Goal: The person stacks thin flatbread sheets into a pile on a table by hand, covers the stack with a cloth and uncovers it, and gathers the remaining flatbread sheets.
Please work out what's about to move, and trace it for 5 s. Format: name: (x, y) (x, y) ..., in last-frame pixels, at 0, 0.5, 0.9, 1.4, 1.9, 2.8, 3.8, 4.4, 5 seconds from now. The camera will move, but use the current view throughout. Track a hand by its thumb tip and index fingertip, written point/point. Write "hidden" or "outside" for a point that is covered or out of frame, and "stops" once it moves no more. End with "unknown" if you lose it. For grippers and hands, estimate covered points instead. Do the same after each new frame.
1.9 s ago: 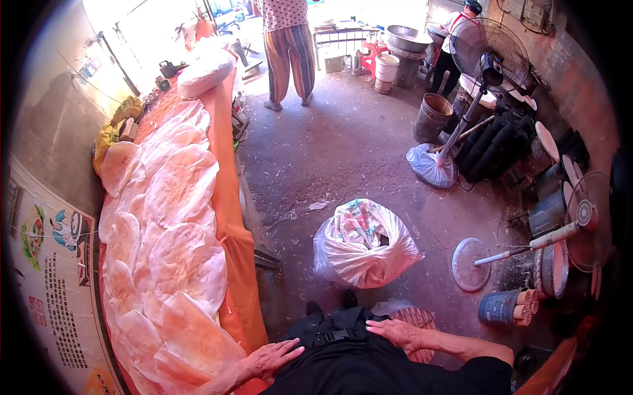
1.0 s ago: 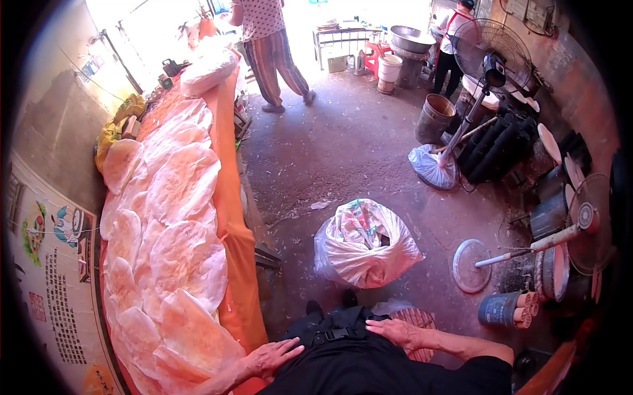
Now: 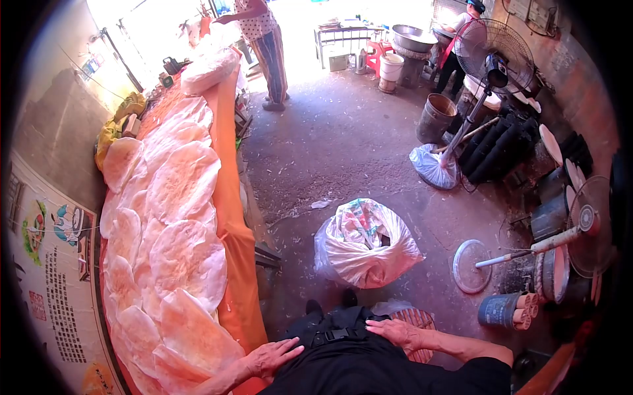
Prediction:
right hand: (390, 363)/(368, 327) (389, 362)/(368, 327) (389, 362)/(367, 327) (388, 362)/(368, 328) (389, 359)/(368, 328) (395, 354)/(371, 324) (400, 354)/(376, 321) (401, 355)/(377, 323) (398, 348)/(378, 323)

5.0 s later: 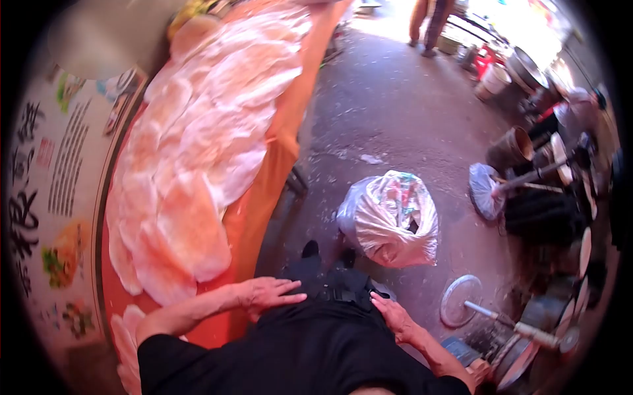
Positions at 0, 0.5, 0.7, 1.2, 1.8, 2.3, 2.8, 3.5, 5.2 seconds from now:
thin round flatbread sheet: (194, 223) (194, 223) (194, 223) (194, 223) (200, 196) (211, 154) (224, 118) hidden hidden
thin round pale flatbread sheet: (158, 257) (158, 257) (158, 257) (158, 257) (154, 263) (155, 234) (187, 156) (195, 115) (228, 55)
left hand: (258, 320)/(307, 295) (247, 290)/(236, 262) (228, 256)/(207, 236) (221, 246)/(210, 231) (178, 248)/(162, 247) (171, 228)/(169, 224) (216, 140)/(203, 140) (229, 108)/(212, 107) (195, 96)/(192, 98)
right hand: (374, 335)/(373, 300) (380, 326)/(368, 294) (390, 304)/(375, 280) (211, 201)/(222, 199) (215, 156)/(215, 154) (222, 109)/(222, 109) (219, 109)/(222, 111) (201, 85)/(201, 77) (300, 9)/(307, 12)

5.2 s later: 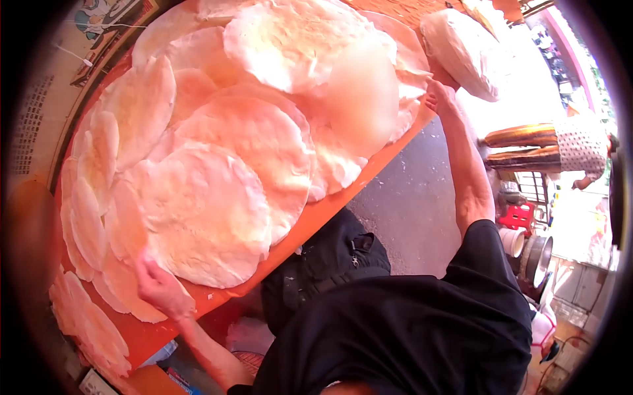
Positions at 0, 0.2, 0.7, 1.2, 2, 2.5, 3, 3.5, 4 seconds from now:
thin pale flatbread sheet: (129, 222) (139, 157) (299, 35) (305, 62) hidden hidden hidden hidden hidden
thin round flatbread sheet: (401, 59) (403, 57) (434, 31) (309, 9) (300, 54) (300, 54) (300, 54) hidden hidden
thin round flatbread sheet: (401, 117) (401, 117) (401, 117) (401, 117) (397, 98) (439, 50) (363, 40) (294, 44) (294, 44)
large thin flatbread sheet: (252, 148) (252, 148) (252, 148) (252, 148) (252, 148) (252, 148) (252, 148) (239, 144) (189, 202)
thin round flatbread sheet: (338, 158) (338, 158) (338, 158) (338, 158) (338, 158) (338, 158) (338, 158) (342, 136) (432, 124)
left hand: (148, 257)/(145, 246) (116, 131)/(115, 120) (335, 101)/(325, 75) (322, 148)/(316, 122) (310, 204)/(299, 174) (306, 205)/(290, 177) unknown
right hand: (424, 77)/(427, 87) (422, 72)/(423, 80) outside outside (410, 74)/(411, 76) (459, 7)/(450, 3) unknown

